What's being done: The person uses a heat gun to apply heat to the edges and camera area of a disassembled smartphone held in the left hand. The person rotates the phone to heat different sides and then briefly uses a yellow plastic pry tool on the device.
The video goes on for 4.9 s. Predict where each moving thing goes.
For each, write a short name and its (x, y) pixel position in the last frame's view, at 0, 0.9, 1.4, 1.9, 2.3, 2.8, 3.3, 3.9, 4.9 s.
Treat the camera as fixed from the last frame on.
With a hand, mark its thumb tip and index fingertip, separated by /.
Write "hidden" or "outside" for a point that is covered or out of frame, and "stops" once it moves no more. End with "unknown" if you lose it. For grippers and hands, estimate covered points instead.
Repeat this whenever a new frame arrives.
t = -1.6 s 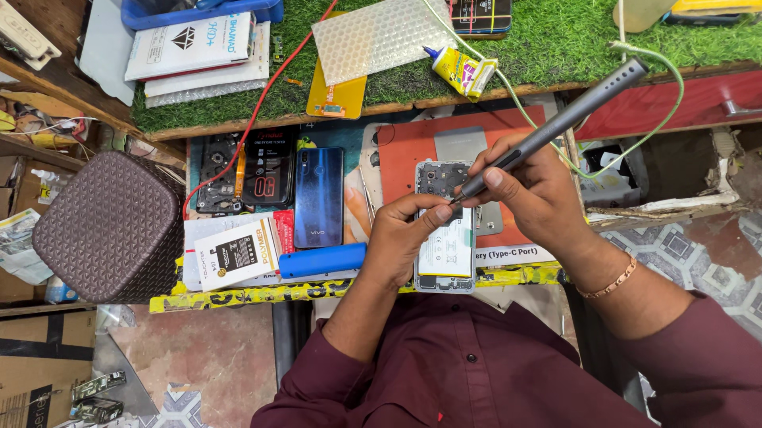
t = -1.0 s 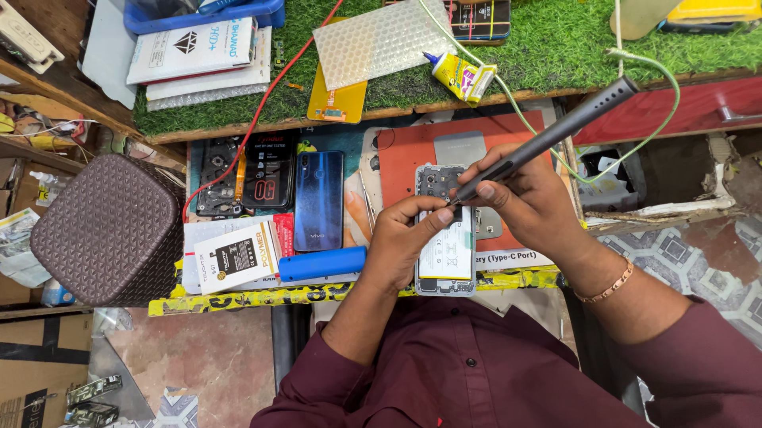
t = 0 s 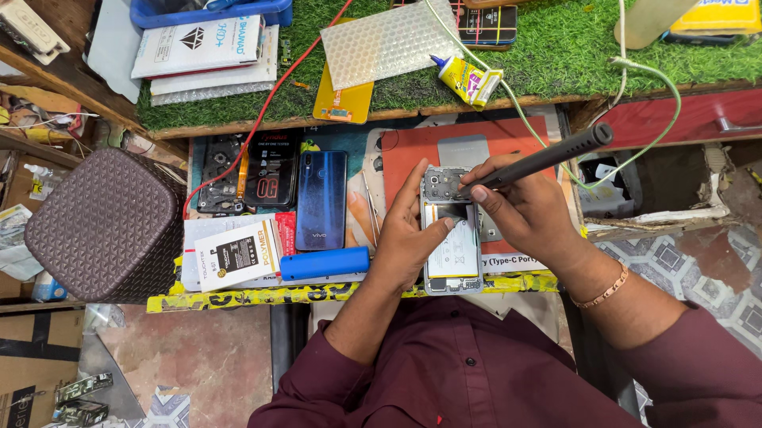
opened smartphone with exposed battery: (451, 232) (449, 231) (449, 229) (449, 231) (449, 231) (449, 232) (450, 232) (451, 233) (448, 259)
gray pen-shaped electric screwdriver: (533, 163) (542, 152) (549, 144) (551, 151) (552, 160) (545, 164) (544, 150) (536, 159) (494, 199)
left hand: (453, 224)/(427, 161) (450, 216)/(442, 170) (451, 215)/(454, 198) (446, 208)/(450, 206) (439, 204)/(446, 204) (441, 205)/(448, 205) (452, 223)/(443, 176) (451, 223)/(436, 170) (450, 245)/(427, 187)
right hand: (475, 193)/(475, 177) (483, 187)/(483, 169) (491, 183)/(492, 165) (488, 190)/(490, 166) (487, 194)/(490, 171) (480, 200)/(474, 181) (486, 187)/(489, 166) (477, 192)/(476, 176) (465, 223)/(463, 212)

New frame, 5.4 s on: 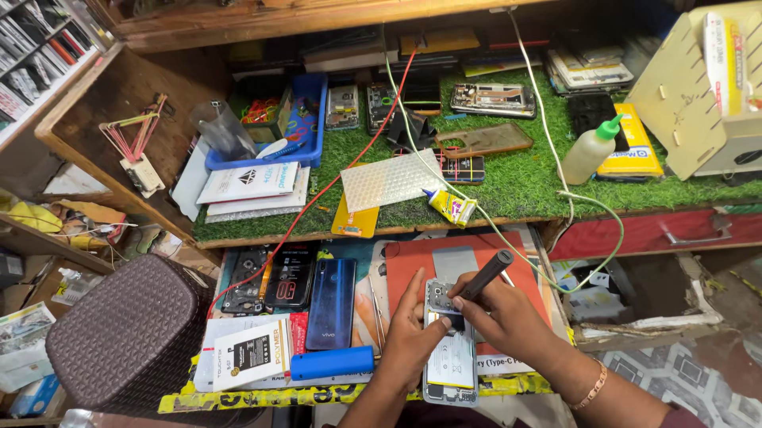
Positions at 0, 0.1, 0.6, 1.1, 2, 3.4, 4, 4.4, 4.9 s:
opened smartphone with exposed battery: (450, 342) (450, 341) (453, 327) (449, 312) (430, 289) stops
gray pen-shaped electric screwdriver: (481, 281) (483, 277) (489, 263) (509, 222) (505, 289) (529, 268) stops
gray phone back cover: (456, 265) (456, 265) (456, 265) (456, 265) (456, 265) (496, 293) (507, 291) (511, 289) (520, 306)
left hand: (449, 323)/(422, 270) (449, 321)/(420, 269) (451, 303)/(421, 257) (444, 283)/(438, 243) (410, 270)/(419, 239) (416, 276)/(421, 247) (414, 275)/(418, 246) (413, 273)/(422, 249) (404, 274)/(422, 255)
right hand: (459, 305)/(458, 291) (460, 301)/(459, 289) (463, 282)/(461, 270) (488, 250)/(482, 236) (498, 279)/(490, 247) (480, 281)/(507, 258) (494, 267)/(485, 251) (502, 257)/(491, 239) (521, 252)/(493, 241)

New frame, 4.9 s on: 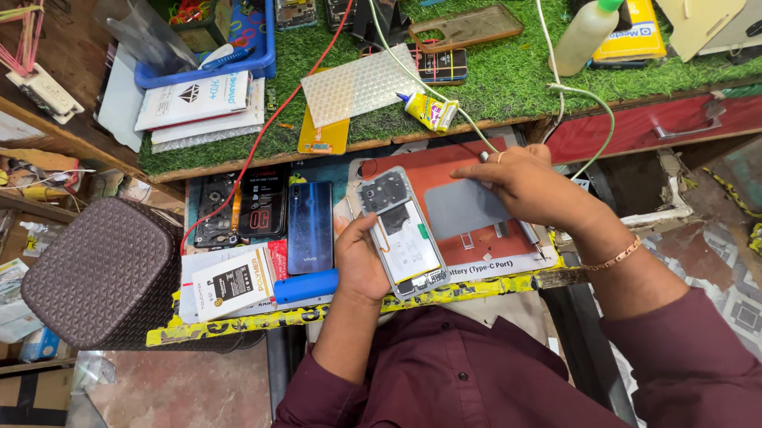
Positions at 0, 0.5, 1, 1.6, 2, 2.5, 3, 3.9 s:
opened smartphone with exposed battery: (402, 233) (397, 229) (418, 232) (445, 254) (454, 265) (454, 265) (451, 257) (449, 244)
gray phone back cover: (467, 207) (475, 238) stops
yellow glue tube with blue nozzle: (430, 112) (430, 112) (448, 114) (487, 200) (474, 200) (474, 201) (464, 217) (461, 228)
left hand: (371, 218)/(389, 198) (368, 209)/(380, 187) (370, 185)/(416, 165) (404, 196)/(449, 173) (417, 203)/(466, 189) (420, 203)/(474, 200) (413, 199)/(453, 177) (409, 187)/(450, 165)
right hand: (489, 184)/(460, 176) (466, 185)/(442, 182) (468, 116)/(459, 119) (492, 205)/(495, 182) (479, 200)/(486, 182) (482, 198)/(487, 188) (477, 212)/(475, 204) (476, 224)/(474, 216)

